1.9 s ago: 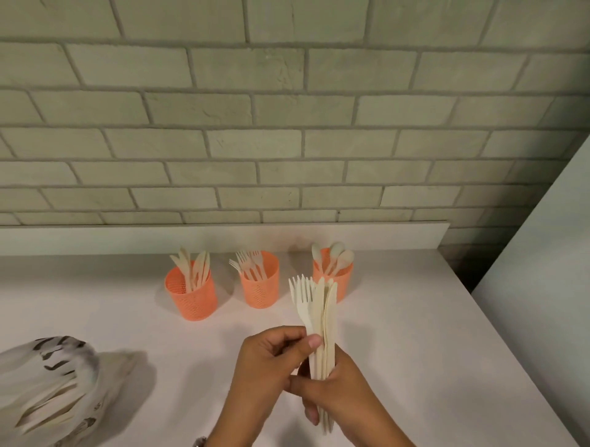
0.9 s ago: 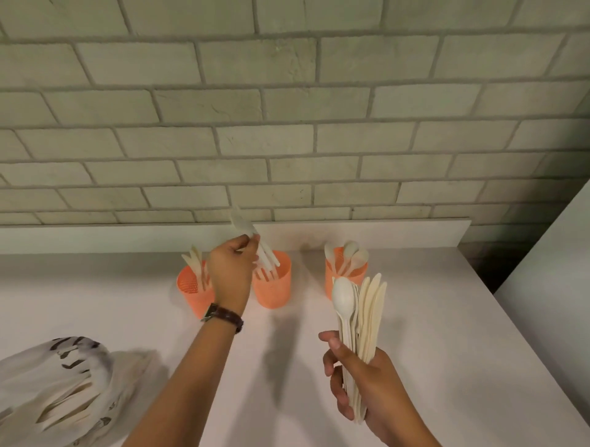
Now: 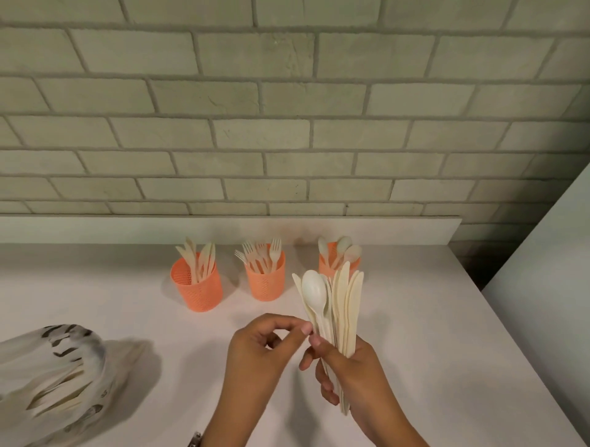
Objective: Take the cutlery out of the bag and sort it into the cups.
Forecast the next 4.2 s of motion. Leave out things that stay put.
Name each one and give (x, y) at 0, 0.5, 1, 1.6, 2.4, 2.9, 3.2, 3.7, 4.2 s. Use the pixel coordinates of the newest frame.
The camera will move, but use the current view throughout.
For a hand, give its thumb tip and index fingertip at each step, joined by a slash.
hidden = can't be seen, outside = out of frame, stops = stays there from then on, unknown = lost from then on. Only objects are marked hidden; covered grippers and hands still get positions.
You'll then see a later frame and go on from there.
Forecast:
bunch of white plastic cutlery: (337, 332) (335, 342) (351, 334) (431, 336) (324, 322) (307, 331) (321, 327) (366, 328) (403, 317)
pair of white plastic spoons: (319, 316) (312, 322) (318, 321) (335, 227) hidden hidden hidden hidden hidden
cream plastic knife: hidden hidden hidden (408, 314) (291, 316) (176, 250) hidden hidden hidden
white plastic spoon: hidden hidden hidden (418, 321) (309, 311) (290, 323) (301, 313) (309, 259) (338, 254)
left hand: (308, 326)/(309, 329) (319, 335)/(320, 331) (321, 324)/(332, 322) (341, 231)/(339, 227) (285, 313)/(290, 309) (176, 252)/(171, 252) (234, 274)/(235, 271) (309, 259)/(308, 256) (336, 253)/(321, 243)
right hand: (309, 336)/(302, 338) (311, 346)/(297, 340) (325, 330)/(312, 334) (410, 325)/(394, 324) (303, 324)/(290, 334) (285, 335)/(272, 344) (291, 332)/(278, 336) (340, 320)/(323, 321) (364, 331)/(359, 324)

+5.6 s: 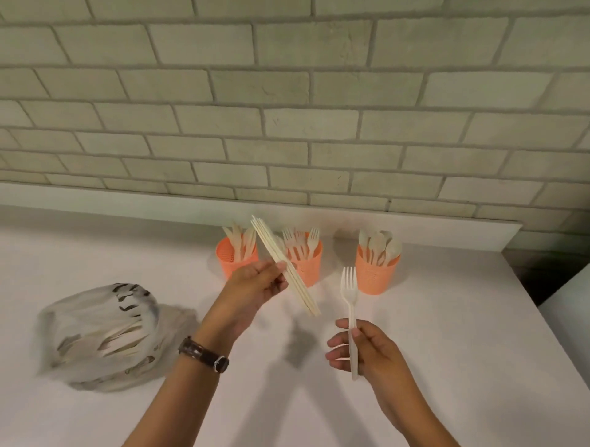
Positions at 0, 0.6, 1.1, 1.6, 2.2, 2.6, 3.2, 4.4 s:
translucent plastic bag: (109, 337) (109, 337) (109, 337) (109, 337) (110, 336) (115, 334) (124, 335) (120, 341)
bunch of white plastic cutlery: (285, 265) (240, 245) hidden hidden hidden hidden hidden hidden
white plastic fork: (352, 321) (347, 314) (305, 227) hidden hidden hidden hidden hidden
bunch of white plastic cutlery: hidden hidden hidden hidden hidden (124, 335) (118, 337) (77, 262)
left hand: (283, 265)/(293, 265) (235, 248)/(232, 239) (272, 337)/(283, 336) (104, 341)/(107, 338) (44, 349)/(62, 315) (49, 346)/(65, 308) (53, 343)/(65, 303) (39, 344)/(45, 320)
right hand: (352, 330)/(333, 326) (340, 325)/(336, 320) (306, 231)/(308, 238) (243, 309)/(239, 306) (134, 338)/(127, 322) (143, 337)/(149, 316) (134, 338)/(136, 326) (55, 295)/(52, 292)

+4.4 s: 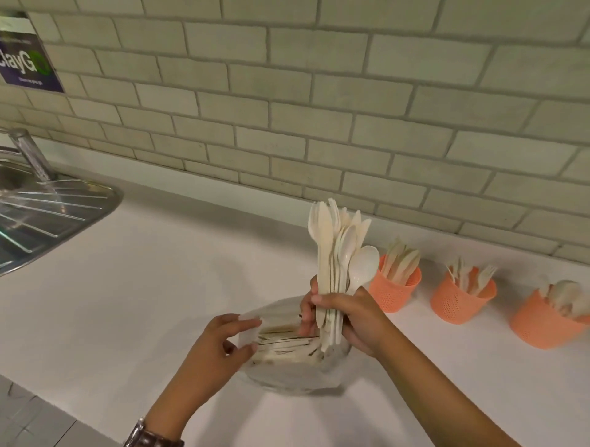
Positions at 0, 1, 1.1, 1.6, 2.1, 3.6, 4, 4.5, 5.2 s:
translucent plastic bag: (293, 348) (352, 357) stops
bunch of white plastic cutlery: (337, 272) outside outside outside outside outside outside outside outside
few white plastic spoons: (348, 281) outside outside outside outside outside hidden hidden hidden
cream plastic knife: hidden hidden hidden hidden hidden outside outside (557, 300) (424, 267)
left hand: (257, 343)/(264, 320) outside outside outside outside outside outside (564, 312)/(564, 312) (426, 271)/(416, 268)
right hand: (312, 303)/(314, 300) outside outside outside outside outside outside outside outside

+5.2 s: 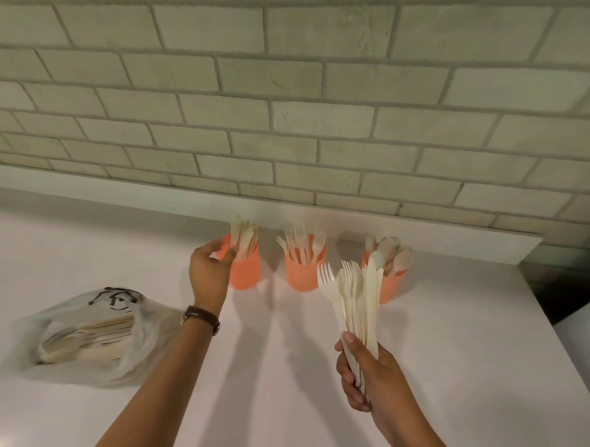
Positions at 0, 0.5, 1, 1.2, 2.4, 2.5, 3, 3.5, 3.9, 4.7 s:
bunch of white plastic cutlery: (358, 327) (361, 325) (383, 331) (394, 332) (403, 329) (401, 331) (400, 346) (394, 343) (381, 338) (380, 335)
few white plastic forks: (343, 318) (342, 317) (347, 325) (346, 327) (310, 250) (310, 250) hidden hidden hidden hidden
left hand: (235, 246)/(230, 243) (354, 320)/(341, 326) (350, 325)/(342, 316) (343, 324)/(348, 312) (318, 272)/(298, 241) (332, 289)/(323, 259) (368, 327)/(370, 334) (385, 332)/(393, 340) (380, 332)/(387, 324) (353, 204)/(372, 188)
right hand: (344, 332)/(337, 352) (340, 345)/(343, 356) (355, 339)/(341, 352) (367, 336)/(342, 362) (379, 338)/(359, 331) (377, 341)/(357, 334) (380, 362)/(341, 358) (371, 372)/(351, 377) (359, 376)/(348, 375) (368, 379)/(363, 373)

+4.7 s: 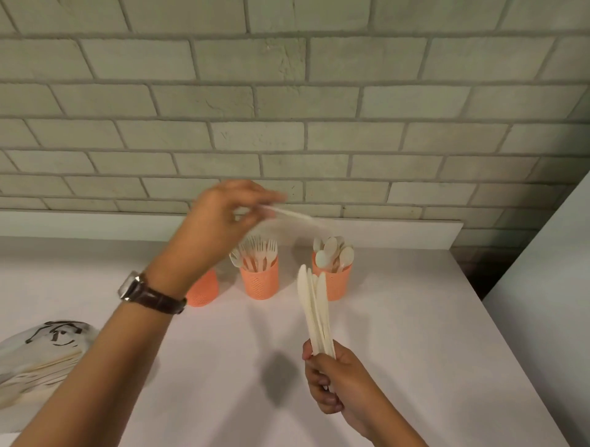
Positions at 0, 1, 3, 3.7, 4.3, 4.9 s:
translucent plastic bag: (41, 369) (41, 369) (41, 369) (41, 369) (41, 369) (20, 378)
bunch of white plastic cutlery: (319, 323) (315, 330) (154, 318) (166, 233) hidden hidden
left hand: (274, 208)/(288, 192) (313, 331)/(327, 332) (172, 314)/(181, 323) (168, 237)/(169, 245) (13, 315)/(0, 310) outside
right hand: (311, 364)/(306, 360) (304, 340)/(285, 342) (114, 344)/(162, 292) (149, 353)/(202, 313) (40, 375)/(47, 369) (59, 387)/(44, 331)

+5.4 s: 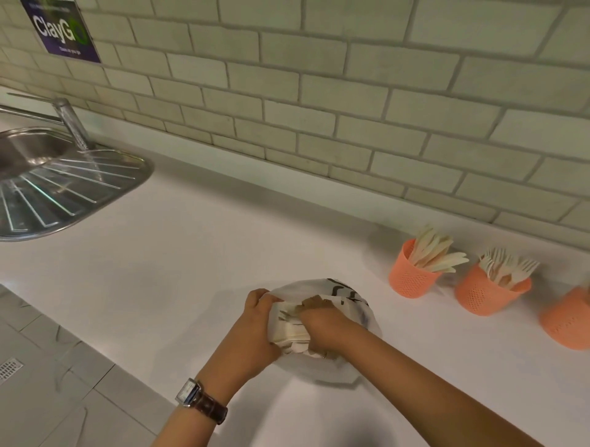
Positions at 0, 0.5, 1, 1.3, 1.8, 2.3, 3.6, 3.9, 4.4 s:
translucent plastic bag: (318, 330) (314, 326) (293, 313) (293, 319) (305, 320) stops
bunch of white plastic cutlery: (295, 330) (301, 327) (298, 307) (370, 242) (470, 393) (463, 392) outside outside outside
left hand: (287, 343)/(286, 297) (273, 337)/(276, 293) (234, 322)/(261, 284) (263, 316)/(264, 294) (332, 306)/(348, 291) (370, 319)/(395, 312) outside outside outside
right hand: (312, 344)/(301, 312) (321, 321)/(311, 317) (317, 305)/(301, 300) (336, 268)/(333, 249) (429, 386)/(436, 388) (428, 382)/(440, 394) outside outside outside

